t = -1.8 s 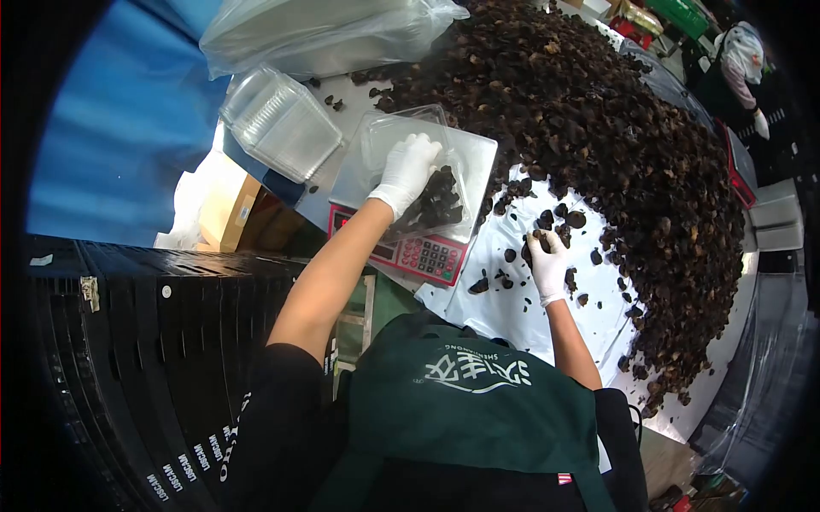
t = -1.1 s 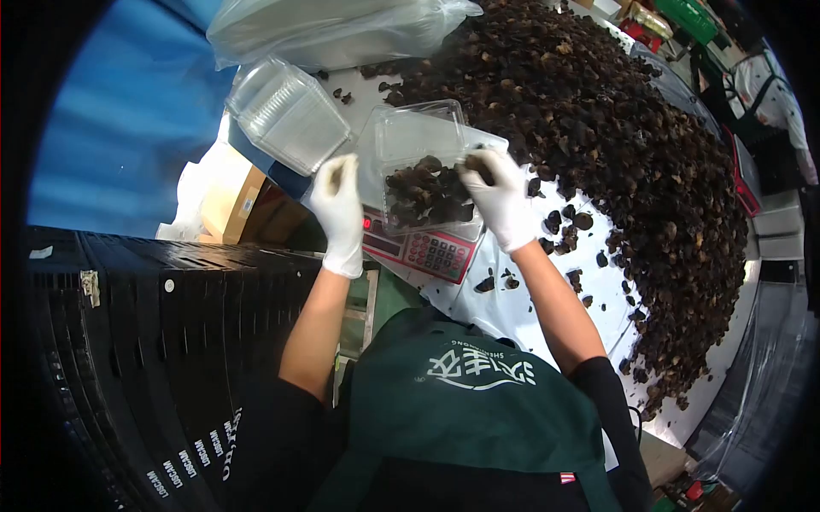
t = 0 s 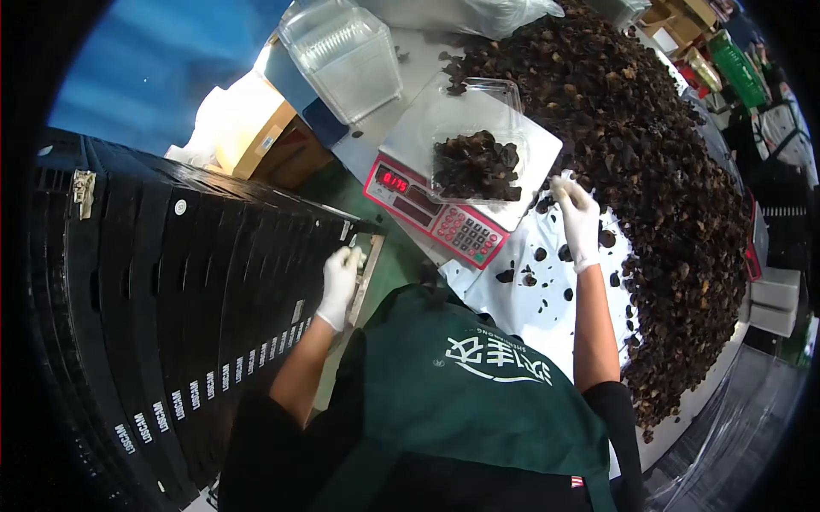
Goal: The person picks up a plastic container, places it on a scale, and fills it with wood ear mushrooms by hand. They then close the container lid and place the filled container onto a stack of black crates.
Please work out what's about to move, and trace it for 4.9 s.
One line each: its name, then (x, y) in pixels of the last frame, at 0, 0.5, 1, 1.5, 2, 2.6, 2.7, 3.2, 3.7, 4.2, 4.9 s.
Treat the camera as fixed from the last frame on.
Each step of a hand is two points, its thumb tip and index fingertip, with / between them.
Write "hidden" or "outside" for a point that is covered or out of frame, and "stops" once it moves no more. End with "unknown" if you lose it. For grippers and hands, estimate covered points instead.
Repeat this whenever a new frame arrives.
clear plastic clamshell container: (477, 147) (477, 147) (477, 147) (477, 147) (477, 147) (474, 141) (473, 157) (478, 165) (425, 31) hidden hidden
left hand: (358, 251)/(360, 261) (417, 181)/(408, 162) (433, 96)/(434, 81) (470, 91)/(472, 85) (411, 106)/(409, 104) (419, 217)/(418, 198) (423, 203)/(427, 189) (440, 202)/(435, 196) (328, 172)/(255, 114) unknown
right hand: (558, 189)/(555, 181) (514, 114)/(516, 108) (506, 180)/(500, 165) (578, 347)/(577, 345) (608, 297)/(613, 291) (536, 82)/(542, 77) (547, 101)/(542, 93) (530, 195)/(521, 198) (497, 125)/(498, 120) (358, 225)/(345, 209) (394, 217)/(383, 209)

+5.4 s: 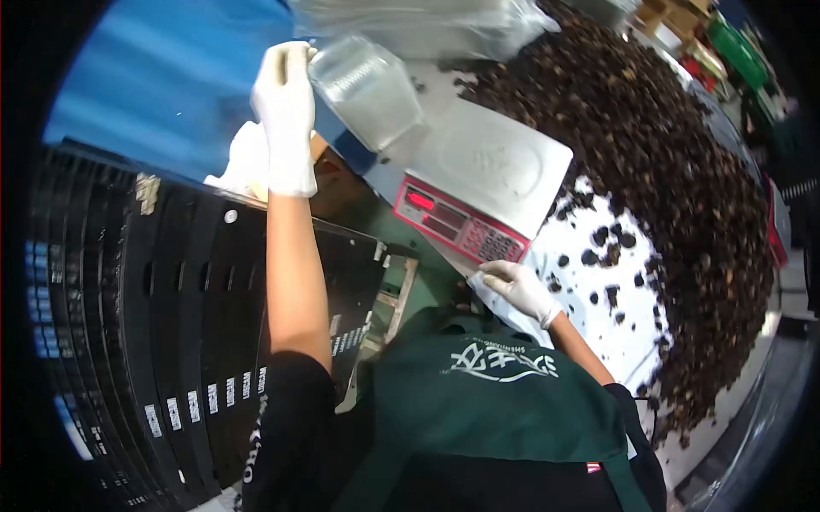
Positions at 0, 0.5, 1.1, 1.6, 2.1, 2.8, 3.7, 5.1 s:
clear plastic clamshell container: (363, 90) (370, 92) (493, 148) stops
left hand: (299, 47)/(306, 45) (345, 81)/(345, 82) (473, 191)/(474, 181) (529, 303)/(539, 268) (548, 315)/(562, 271) (552, 332)/(557, 274) (547, 330)/(554, 274) unknown
right hand: (488, 280)/(483, 270) (581, 343)/(584, 339) (684, 302)/(695, 302) (609, 254)/(619, 234) (715, 269)/(734, 274) (624, 308)/(629, 295) (633, 296)/(631, 286) (630, 281)/(640, 273)

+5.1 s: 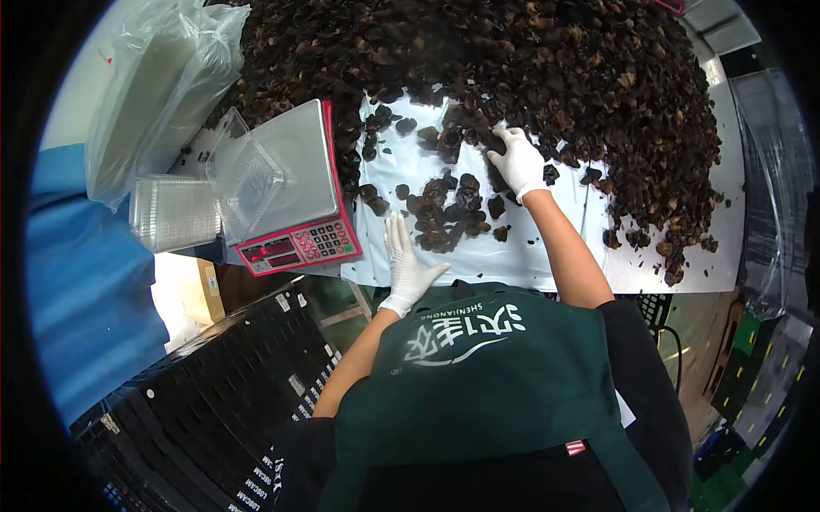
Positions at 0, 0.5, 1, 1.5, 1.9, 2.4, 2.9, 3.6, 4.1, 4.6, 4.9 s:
large handful of wood ear mushrooms: (447, 211) (447, 211) (447, 211) (447, 211) (447, 211) (451, 204) (451, 226) (451, 226) (451, 226) (451, 226) (479, 216)
right hand: (490, 150)/(496, 133) (599, 259)/(596, 254) (564, 122)/(575, 115) (597, 212)/(591, 203) (595, 202)/(610, 183) (414, 240)/(404, 209) (510, 156)/(513, 144) (550, 187)/(543, 185) (534, 204)/(544, 172) (589, 218)/(613, 195) (508, 249)/(526, 200)

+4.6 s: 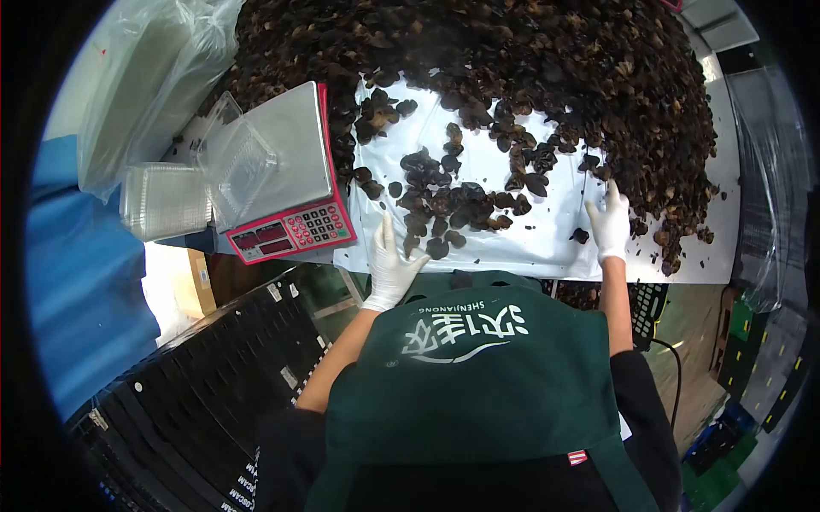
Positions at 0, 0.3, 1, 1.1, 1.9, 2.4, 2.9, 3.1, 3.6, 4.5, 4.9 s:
clear plastic clamshell container: (238, 159) (238, 159) (238, 159) (238, 159) (238, 159) (238, 159) (238, 159) (238, 159) (238, 159) (250, 151) (275, 136)
large handful of wood ear mushrooms: (448, 205) (477, 199) (474, 168) (476, 172) (467, 167) (465, 164) (339, 138) (234, 164) (232, 176) (245, 168) (274, 156)
left hand: (423, 259)/(384, 213) (461, 212)/(461, 175) (441, 176)/(456, 142) (437, 187)/(442, 149) (451, 202)/(434, 130) (457, 192)/(450, 139) (339, 170)/(312, 115) (238, 193)/(203, 151) (200, 203)/(186, 183) (203, 178)/(210, 171) (212, 178)/(212, 169)
right hand: (588, 204)/(611, 181) (505, 234)/(524, 184) (499, 170)/(487, 136) (514, 183)/(509, 146) (478, 198)/(498, 131) (473, 174)/(466, 137) (355, 149)/(336, 103) (244, 170)/(221, 137) (277, 149)/(266, 128) (418, 132)/(416, 121) (289, 132)/(289, 113)

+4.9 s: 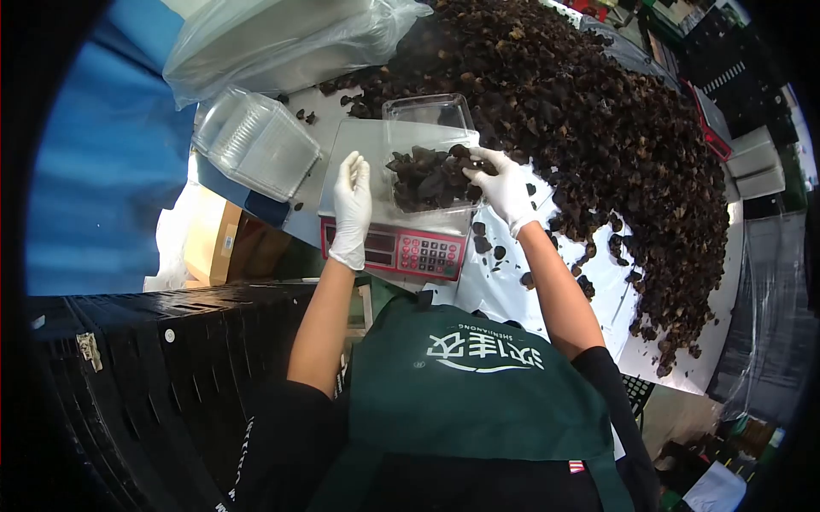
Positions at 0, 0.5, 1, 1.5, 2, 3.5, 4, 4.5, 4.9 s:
large handful of wood ear mushrooms: (433, 178) (433, 178) (433, 178) (433, 178) (433, 178) (426, 167) (54, 333) hidden hidden
left hand: (363, 161)/(358, 152) (345, 174)/(343, 167) (338, 190)/(334, 182) (327, 191)/(321, 179) (266, 234)/(270, 224) (381, 214)/(373, 198) unknown
right hand: (470, 168)/(473, 152) (479, 158)/(476, 147) (486, 253)/(491, 241) (488, 167)/(492, 152) (482, 112)/(486, 105) (486, 197)/(483, 197) (342, 299)/(328, 278) (334, 295)/(328, 299) (347, 293)/(344, 295)

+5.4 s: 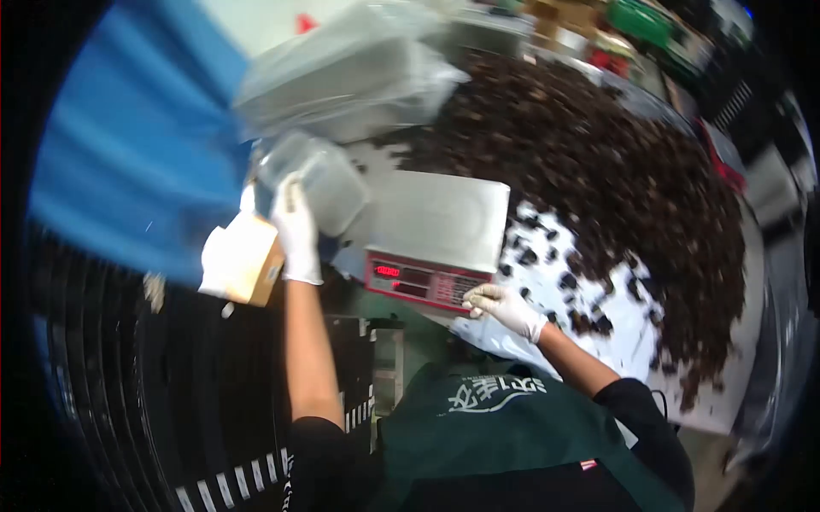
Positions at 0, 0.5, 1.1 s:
clear plastic clamshell container: (314, 179) (319, 182) (457, 208)
left hand: (295, 185)/(299, 177) (300, 179)/(299, 180) (431, 243)/(428, 238)
right hand: (471, 298)/(465, 300) (562, 345)/(559, 347) (563, 316)/(561, 314)

